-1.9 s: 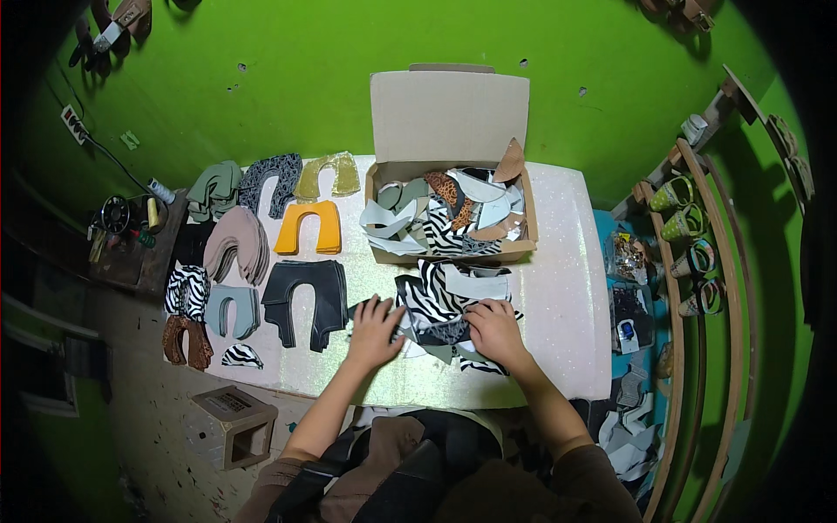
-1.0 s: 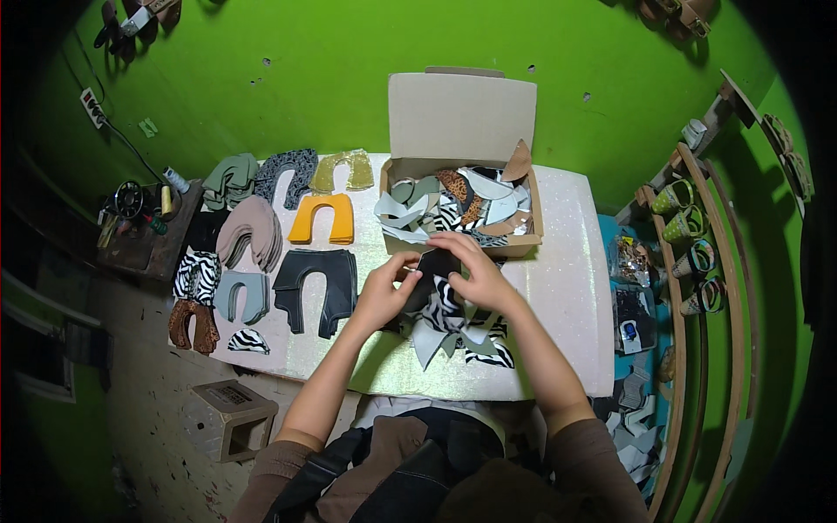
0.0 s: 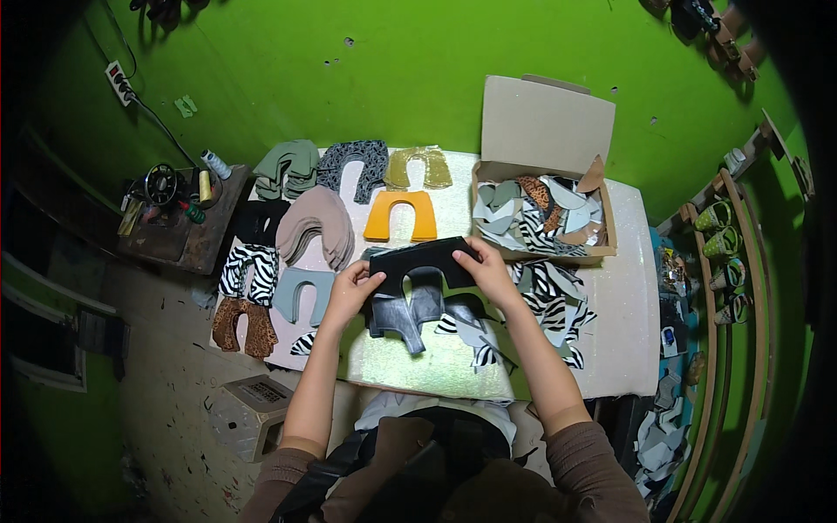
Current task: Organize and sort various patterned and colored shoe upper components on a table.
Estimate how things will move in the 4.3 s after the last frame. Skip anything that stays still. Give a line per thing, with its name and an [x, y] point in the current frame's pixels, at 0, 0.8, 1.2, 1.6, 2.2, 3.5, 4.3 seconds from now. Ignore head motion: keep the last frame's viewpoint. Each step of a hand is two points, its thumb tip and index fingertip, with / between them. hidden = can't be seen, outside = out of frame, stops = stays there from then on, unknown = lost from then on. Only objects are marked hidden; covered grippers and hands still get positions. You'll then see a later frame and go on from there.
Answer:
black U-shaped leather upper: [421, 256] [400, 260] stops
left hand: [387, 277]/[384, 270] [376, 265]/[369, 256] [395, 289]/[392, 260] [439, 305]/[439, 282] [499, 335]/[504, 321] [502, 318]/[498, 315] [511, 328]/[488, 302]
right hand: [454, 254]/[451, 250] [432, 267]/[438, 250] [409, 290]/[415, 262] [462, 316]/[458, 289] [537, 326]/[528, 318] [548, 296]/[556, 270] [526, 347]/[522, 322]

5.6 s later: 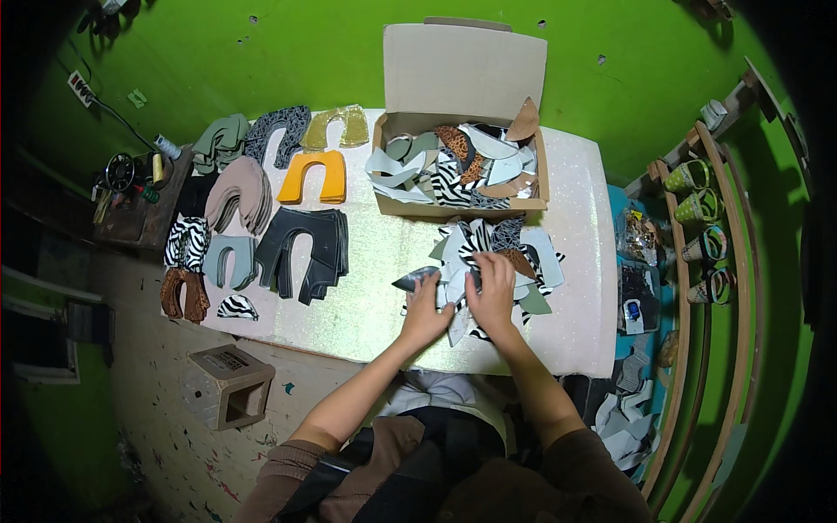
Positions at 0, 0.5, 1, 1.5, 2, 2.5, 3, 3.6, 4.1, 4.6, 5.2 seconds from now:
zebra-print U-shaped upper: hidden [452, 259] [403, 268] [297, 264] [222, 254] [184, 243] [190, 226] [192, 226] [188, 225] stops
left hand: [451, 305]/[435, 273] [434, 258]/[445, 257] [413, 267]/[407, 241] [311, 267]/[308, 233] [226, 247]/[229, 239] [182, 245]/[183, 237] [186, 236]/[183, 236] [199, 242]/[199, 225] [199, 240]/[197, 223] [329, 287]/[337, 271] [454, 282]/[456, 271]
right hand: [469, 276]/[476, 255] [467, 269]/[469, 244] [426, 258]/[418, 239] [334, 283]/[338, 279] [249, 241]/[256, 240] [217, 251]/[216, 255] [212, 229]/[219, 225] [201, 251]/[206, 228] [199, 255]/[196, 236] [360, 293]/[353, 278] [474, 263]/[479, 249]

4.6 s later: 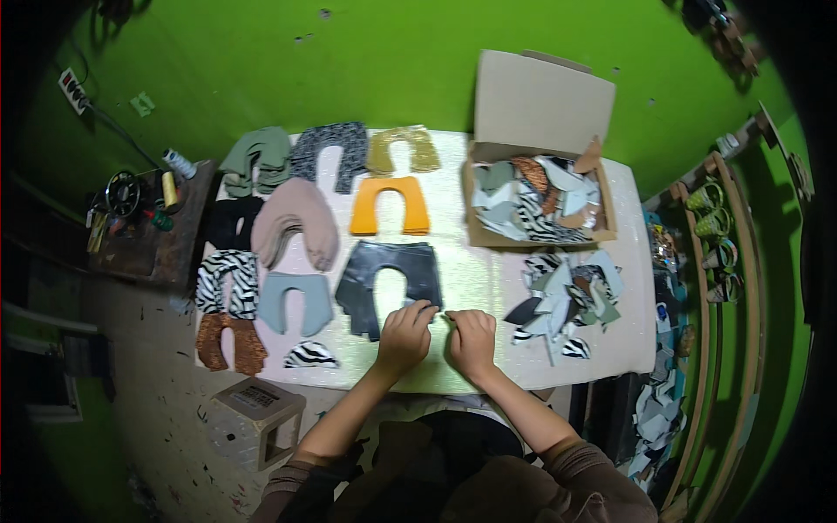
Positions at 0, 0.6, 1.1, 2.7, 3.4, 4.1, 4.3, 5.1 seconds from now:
gray-black patterned half-moon piece: hidden hidden [508, 270] [498, 290] [493, 291] [507, 309] [510, 304] [456, 336]
gray-black patterned half-moon piece: hidden hidden hidden hidden [539, 282] [515, 298] [514, 298] [455, 335]
left hand: [423, 324]/[432, 308] [535, 305]/[532, 294] [496, 289]/[496, 283] [480, 308]/[478, 296] [478, 308]/[476, 295] [497, 307]/[502, 304] [503, 313]/[503, 305] [439, 348]/[438, 341]
right hand: [457, 327]/[449, 313] [551, 286]/[554, 273] [533, 305]/[535, 289] [559, 280]/[550, 271] [556, 269]/[552, 261] [525, 285]/[520, 278] [524, 286]/[519, 279] [479, 326]/[475, 322]

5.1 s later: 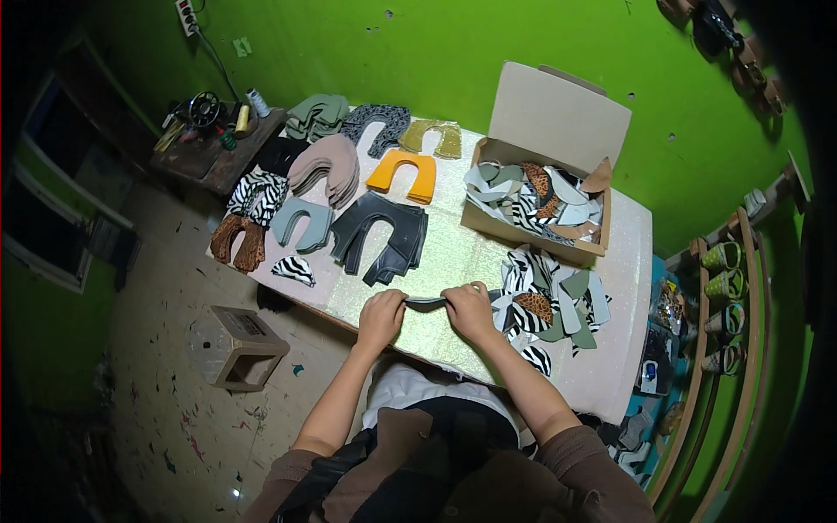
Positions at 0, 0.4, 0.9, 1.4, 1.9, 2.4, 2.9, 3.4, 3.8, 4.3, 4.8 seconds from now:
gray-black patterned half-moon piece: [424, 302] [427, 301] [426, 292] [368, 307] [350, 307] [352, 306] [352, 306] [352, 306] [352, 306] [352, 306] [346, 303]
gray-black patterned half-moon piece: [424, 301] [427, 300] [427, 290] [368, 306] [351, 306] stops
left hand: [404, 305]/[405, 298] [405, 306]/[402, 299] [399, 298]/[396, 287] [344, 316]/[345, 300] [325, 315]/[328, 300] [349, 232]/[351, 211] [357, 229]/[363, 205] [371, 234]/[364, 203] [390, 237]/[387, 192] [380, 241]/[374, 204] [335, 318]/[345, 297]
right hand: [448, 301]/[446, 296] [448, 303]/[446, 295] [448, 301]/[451, 285] [388, 328]/[391, 307] [370, 328]/[375, 307] [404, 271]/[420, 267] [431, 239]/[437, 237] [429, 242]/[451, 232] [400, 233]/[415, 194] [403, 233]/[409, 215] [354, 319]/[359, 292]

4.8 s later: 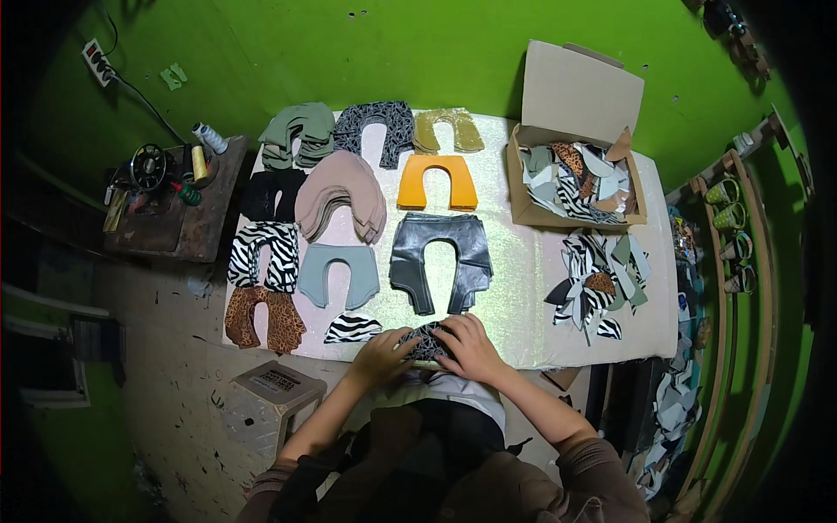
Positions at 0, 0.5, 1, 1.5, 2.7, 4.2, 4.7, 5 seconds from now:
gray-black patterned half-moon piece: hidden hidden hidden hidden hidden [541, 292] [431, 334] [435, 336]
leopard-print half-moon piece: [599, 282] [599, 282] [599, 282] [601, 283] [544, 270] [554, 273] stops
left hand: [413, 361]/[419, 337] [409, 355]/[412, 336] [421, 354]/[423, 338] [545, 314]/[550, 298] [538, 297]/[536, 268] [526, 307]/[516, 290] [413, 347]/[404, 331] [416, 353]/[410, 328]
right hand: [438, 357]/[436, 329] [447, 356]/[437, 338] [454, 355]/[446, 342] [570, 314]/[572, 287] [593, 285]/[587, 264] [564, 295]/[561, 281] [462, 342]/[458, 335] [462, 348]/[462, 339]

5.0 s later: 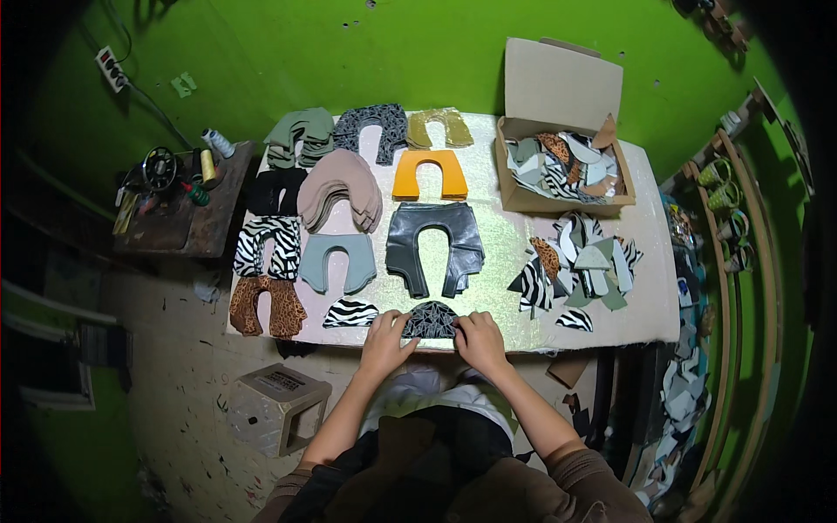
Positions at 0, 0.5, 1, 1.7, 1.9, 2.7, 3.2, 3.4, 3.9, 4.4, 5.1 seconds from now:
gray-black patterned half-moon piece: [430, 320] [427, 319] [428, 320] [414, 320] [414, 320] [414, 320] [414, 320] [414, 320] [414, 320] [414, 320] hidden
gray-black patterned half-moon piece: hidden hidden hidden hidden hidden hidden hidden [578, 284] [553, 301] [456, 322] [430, 319]
left hand: [413, 338]/[407, 314] [408, 341]/[410, 312] [410, 339]/[412, 310] [469, 320]/[471, 300] [518, 307]/[523, 290] [572, 286]/[556, 273] [561, 290]/[557, 278] [563, 307]/[570, 293] [534, 320]/[532, 295] [429, 336]/[425, 323] [406, 330]/[405, 317]
right hand: [458, 333]/[458, 324] [443, 339]/[441, 307] [441, 339]/[440, 303] [509, 308]/[506, 297] [555, 291]/[556, 273] [593, 263]/[597, 245] [598, 271]/[594, 266] [590, 274]/[576, 279] [564, 296]/[557, 283] [478, 330]/[476, 310] [457, 324]/[454, 311]

